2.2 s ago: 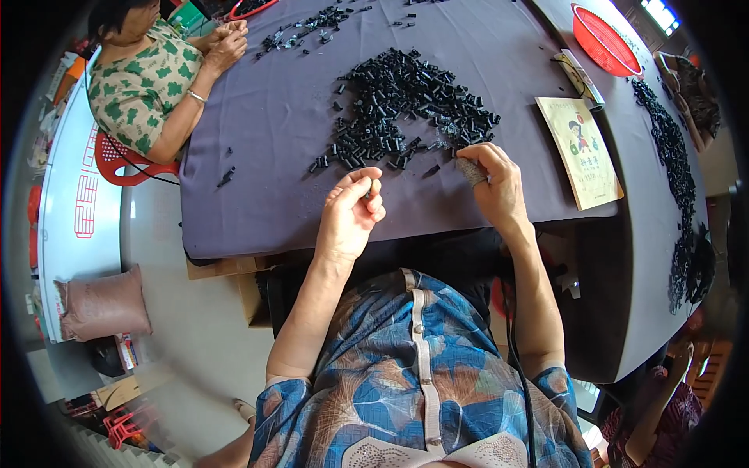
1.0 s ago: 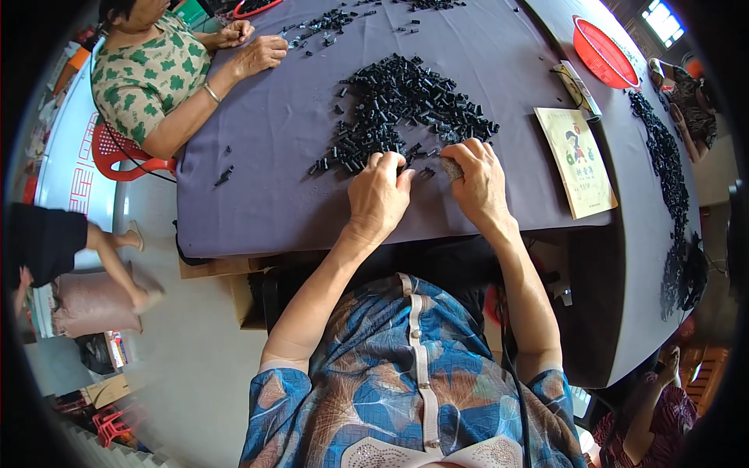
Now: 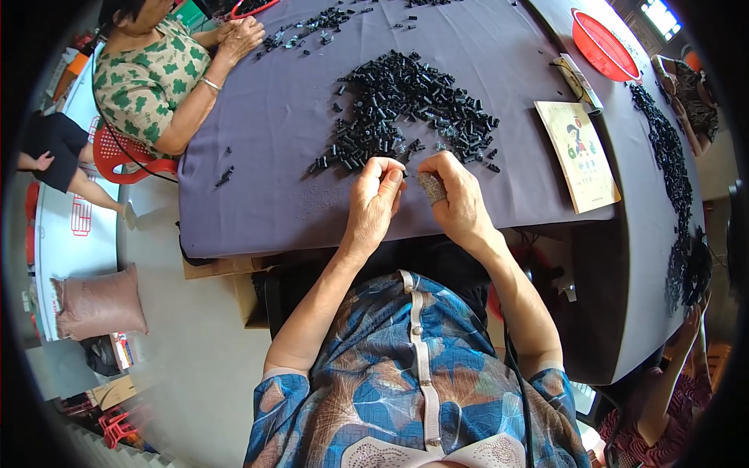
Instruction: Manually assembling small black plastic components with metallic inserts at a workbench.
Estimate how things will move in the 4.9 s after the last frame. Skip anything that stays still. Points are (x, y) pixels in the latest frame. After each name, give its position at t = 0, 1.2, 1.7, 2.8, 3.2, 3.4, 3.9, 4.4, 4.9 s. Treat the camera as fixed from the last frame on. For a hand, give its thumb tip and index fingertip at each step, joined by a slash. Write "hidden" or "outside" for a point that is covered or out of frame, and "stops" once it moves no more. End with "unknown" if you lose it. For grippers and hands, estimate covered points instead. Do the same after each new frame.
small black plastic housing: (404, 174) (407, 187) (404, 178) (401, 174) (403, 176) (408, 179) (408, 180) (415, 195) (415, 196)
left hand: (398, 166)/(403, 168) (399, 180)/(405, 176) (392, 171)/(397, 166) (398, 177)/(396, 164) (400, 179)/(399, 167) (406, 181)/(404, 170) (398, 177)/(394, 157) (407, 189)/(407, 168) (405, 191)/(406, 171)
right hand: (438, 190)/(426, 170) (421, 198)/(424, 186) (446, 178)/(437, 161) (426, 195)/(423, 177) (419, 193)/(422, 180) (419, 191)/(422, 184) (412, 195)/(420, 177) (410, 213)/(412, 185) (420, 210)/(415, 191)

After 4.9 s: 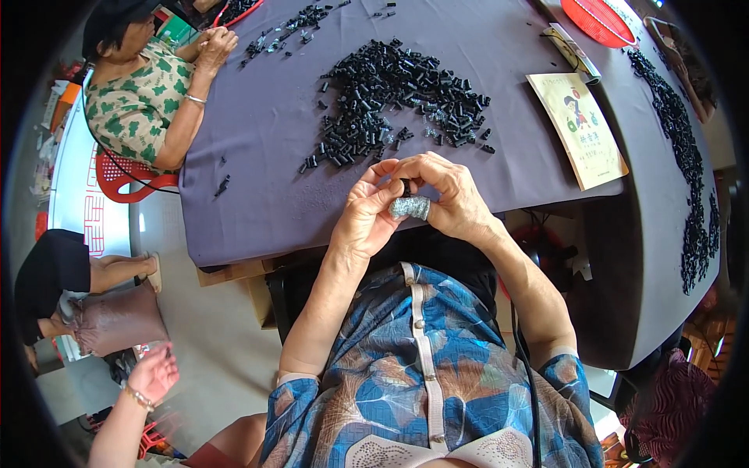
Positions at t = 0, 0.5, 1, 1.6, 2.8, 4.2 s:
left hand: (394, 183)/(395, 162) (396, 179)/(392, 158) (370, 165)/(384, 161) (342, 165)/(356, 160) (347, 168)/(359, 164) (346, 170)/(356, 165)
right hand: (412, 201)/(404, 183) (403, 199)/(402, 177) (428, 175)/(421, 158) (471, 148)/(458, 131) (457, 137)/(432, 120) (441, 150)/(432, 143)

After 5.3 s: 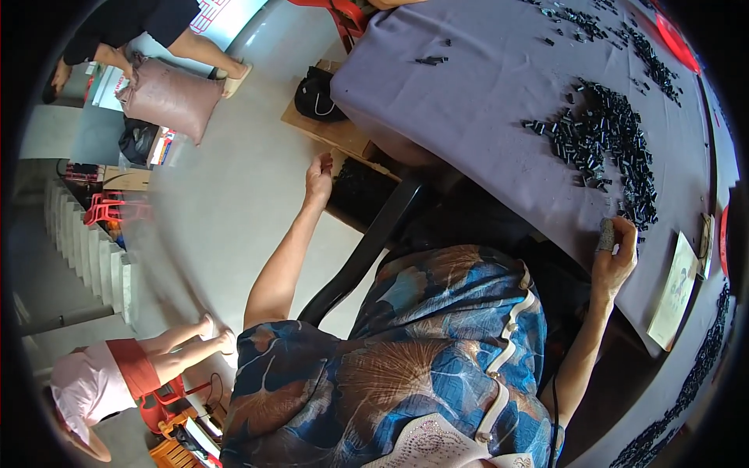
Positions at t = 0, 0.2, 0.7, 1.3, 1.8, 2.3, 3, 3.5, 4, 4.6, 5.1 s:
small black plastic housing: hidden hidden hidden hidden hidden hidden (595, 178) (595, 208) (577, 217) (561, 185) (553, 171)
left hand: (326, 166)/(329, 153) (331, 166)/(331, 150) (375, 117)/(381, 107) (584, 164)/(587, 162) (567, 147)/(568, 141) (579, 164)/(587, 156) (595, 183)/(599, 175) (592, 198)/(599, 193) (574, 208)/(580, 204) (556, 173)/(560, 168) (545, 162)/(550, 156)
right hand: (612, 237)/(615, 219) (615, 242)/(619, 222) (613, 225)/(614, 235) (600, 224)/(607, 227) (597, 227)/(605, 229) (598, 226)/(607, 227) (596, 229)/(606, 223) (595, 229)/(608, 222) (573, 233)/(584, 229) (611, 215)/(612, 202) (608, 220)/(610, 204)

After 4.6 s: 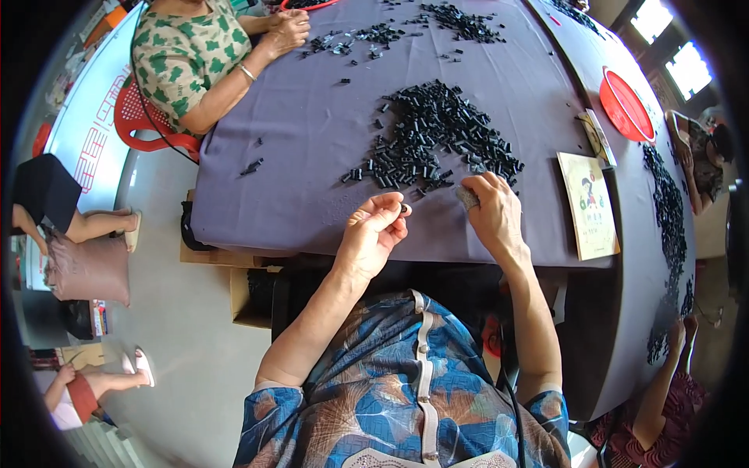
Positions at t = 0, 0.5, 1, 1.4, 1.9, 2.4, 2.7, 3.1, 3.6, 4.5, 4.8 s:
small black plastic housing: (404, 209) (392, 202) (398, 202) (408, 208) (398, 203) (359, 188) (362, 189) (369, 193) (405, 213) (407, 216) (410, 217)
left hand: (393, 202)/(395, 195) (380, 199)/(383, 191) (386, 202)/(389, 191) (398, 205)/(399, 195) (388, 201)/(390, 192) (347, 186)/(349, 179) (352, 187)/(353, 180) (359, 192)/(361, 184) (394, 211)/(398, 200) (404, 218)/(404, 205) (407, 220)/(407, 207)
right hand: (473, 197)/(466, 186) (473, 202)/(465, 189) (461, 220)/(454, 203) (449, 227)/(438, 209) (461, 212)/(459, 197) (474, 185)/(465, 172) (469, 177)/(450, 166) (474, 179)/(462, 166) (421, 234)/(421, 225) stops

